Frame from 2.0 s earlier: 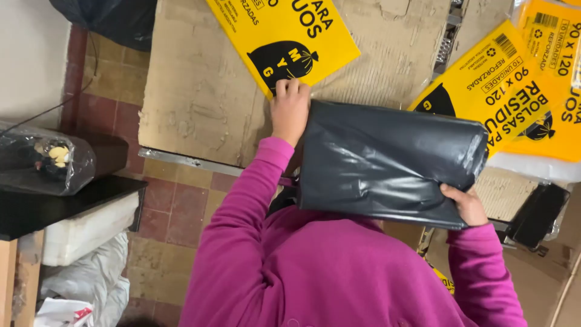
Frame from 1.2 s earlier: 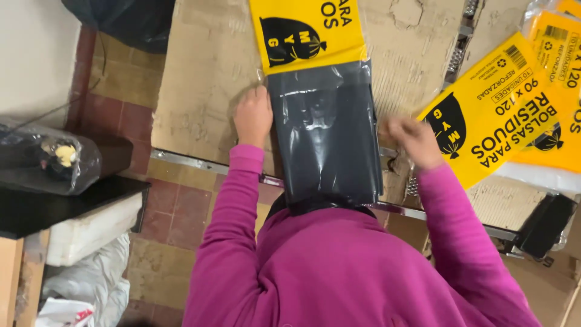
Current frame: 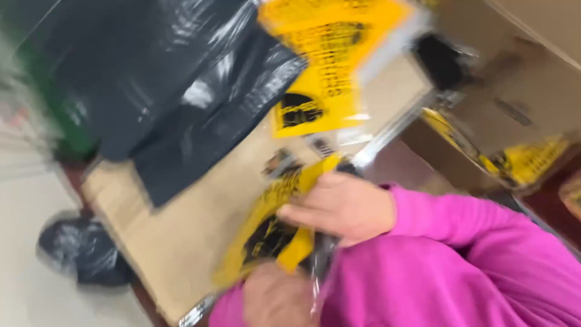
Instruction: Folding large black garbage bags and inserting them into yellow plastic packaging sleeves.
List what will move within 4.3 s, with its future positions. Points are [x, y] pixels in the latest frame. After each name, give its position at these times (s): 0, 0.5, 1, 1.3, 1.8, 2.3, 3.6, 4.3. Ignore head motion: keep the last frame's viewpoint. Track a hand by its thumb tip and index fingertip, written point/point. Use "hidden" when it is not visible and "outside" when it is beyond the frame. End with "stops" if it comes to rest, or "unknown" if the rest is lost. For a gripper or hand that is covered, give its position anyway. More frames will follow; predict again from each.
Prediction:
yellow printed packaging sleeve: [277, 221] outside outside outside hidden hidden hidden hidden
black garbage bag bundle: [159, 77] [159, 77] [159, 77] [159, 77] [207, 143] [160, 227] outside [151, 116]
right hand: [322, 257]/[293, 220] outside outside [442, 161]/[441, 159] [302, 63]/[312, 53] [323, 140]/[320, 133] [423, 83]/[407, 75] [303, 72]/[312, 70]

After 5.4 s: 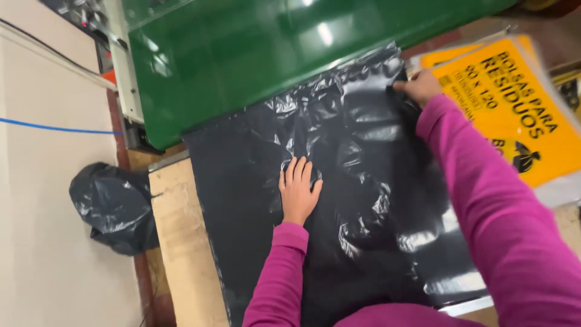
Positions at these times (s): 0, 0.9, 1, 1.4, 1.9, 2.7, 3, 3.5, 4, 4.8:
black garbage bag bundle: [336, 195] [344, 254] [344, 260] [350, 273] [363, 297] [387, 273] [381, 293] [413, 243] [385, 248] outside
yellow printed packaging sleeve: [482, 240] [482, 240] [482, 240] [482, 240] [482, 240] [482, 240] [482, 240] [482, 240] [482, 240] [414, 206]
left hand: [321, 179]/[309, 161] [196, 230]/[188, 225] [210, 228]/[198, 211] [202, 256]/[197, 254] outside outside [361, 304]/[360, 301] [350, 256]/[342, 250] [369, 214]/[343, 199] [379, 210]/[361, 205]
right hand: [396, 86]/[408, 80] [456, 169]/[442, 169] [439, 171]/[427, 160] [456, 192]/[460, 185] [455, 316]/[461, 302] outside/[340, 321] outside [450, 294]/[436, 277] [438, 228]/[452, 202] outside

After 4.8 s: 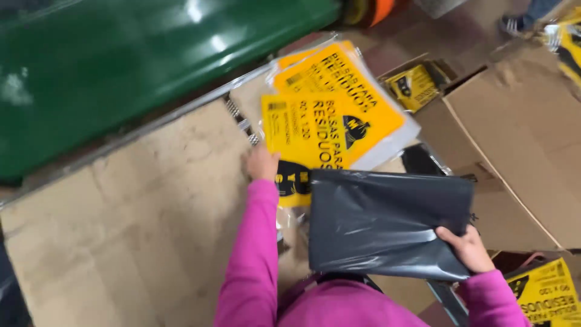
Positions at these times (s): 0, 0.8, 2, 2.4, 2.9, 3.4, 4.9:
black garbage bag bundle: [390, 224] [350, 226] [320, 228] [297, 201] [232, 237] [234, 258] hidden
yellow printed packaging sleeve: [304, 145] [190, 182] [180, 170] [157, 184] [142, 161] [180, 189] outside
left hand: [278, 154]/[264, 151] [232, 250]/[224, 239] [237, 206]/[225, 200] [202, 236]/[188, 224] [164, 242]/[166, 241] [178, 266]/[176, 265] outside
right hand: [440, 229]/[438, 225] [393, 231]/[390, 220] [360, 226]/[358, 220] [333, 206]/[333, 198] [262, 188]/[261, 186] [257, 203]/[260, 201] outside

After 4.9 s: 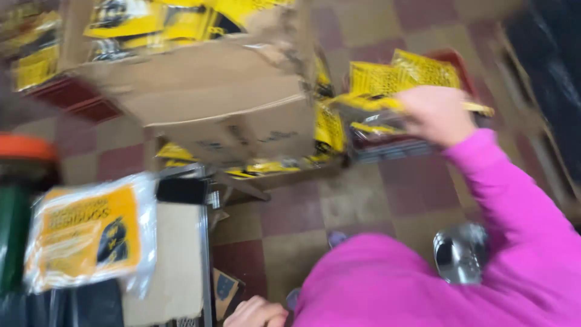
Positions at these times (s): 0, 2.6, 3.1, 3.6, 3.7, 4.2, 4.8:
black garbage bag bundle: [64, 307] outside [150, 307] outside [129, 308] [139, 301] [170, 310]
left hand: [286, 317]/[281, 316] outside unknown
right hand: [404, 117]/[400, 105] outside [169, 245]/[158, 234] [122, 215]/[121, 212] [54, 225]/[50, 225] [170, 229]/[180, 222] [190, 231]/[188, 221]

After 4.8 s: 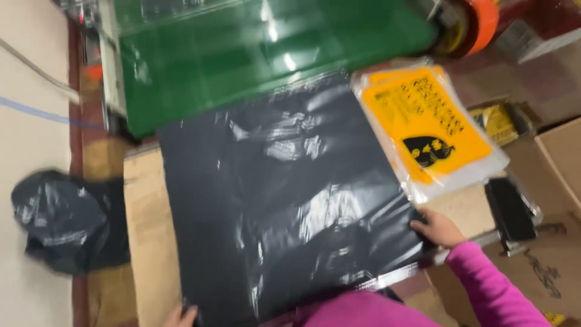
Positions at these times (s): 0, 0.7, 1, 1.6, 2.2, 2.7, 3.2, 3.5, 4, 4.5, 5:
black garbage bag bundle: [286, 200] [294, 178] [298, 172] [312, 191] [294, 171] [307, 185] [308, 190] [307, 219] [345, 197] [338, 218] [369, 235]
yellow printed packaging sleeve: [422, 125] [422, 125] [422, 125] [422, 125] [422, 125] [422, 125] [422, 125] [422, 125] [422, 125] [422, 125] [374, 124]
left hand: [197, 289]/[192, 287] [281, 153]/[268, 138] [200, 145]/[214, 143] [200, 170]/[193, 158] [217, 227]/[214, 219] [297, 186]/[284, 165] [253, 254]/[247, 232] [285, 266]/[279, 264] [293, 208]/[282, 211] [306, 197]/[302, 193] [396, 192]/[394, 176]
right hand: [413, 225]/[417, 215] [342, 103]/[353, 102] [362, 100]/[361, 89] [356, 110]/[349, 99] [395, 165]/[392, 156] [302, 182]/[303, 159] [313, 230]/[309, 201] [291, 278]/[284, 264] [364, 243]/[356, 243] [374, 224]/[389, 189] [371, 267]/[367, 260]

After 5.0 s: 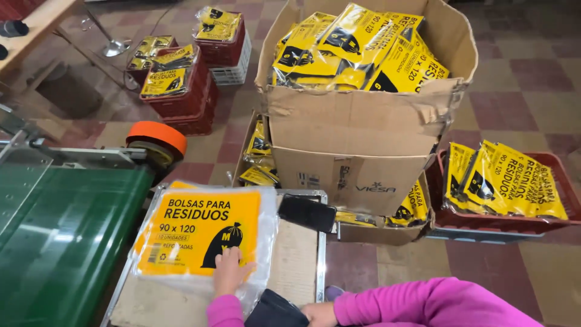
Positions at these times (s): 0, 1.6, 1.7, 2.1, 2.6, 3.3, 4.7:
black garbage bag bundle: [277, 312] [185, 322] [196, 325] outside [174, 292] [236, 211] outside
yellow printed packaging sleeve: [200, 232] hidden hidden outside outside outside outside
right hand: outside outside/[183, 326] outside/[198, 326] [228, 319]/[224, 325] [209, 298]/[201, 297] [263, 197]/[258, 189] [267, 315]/[265, 317]

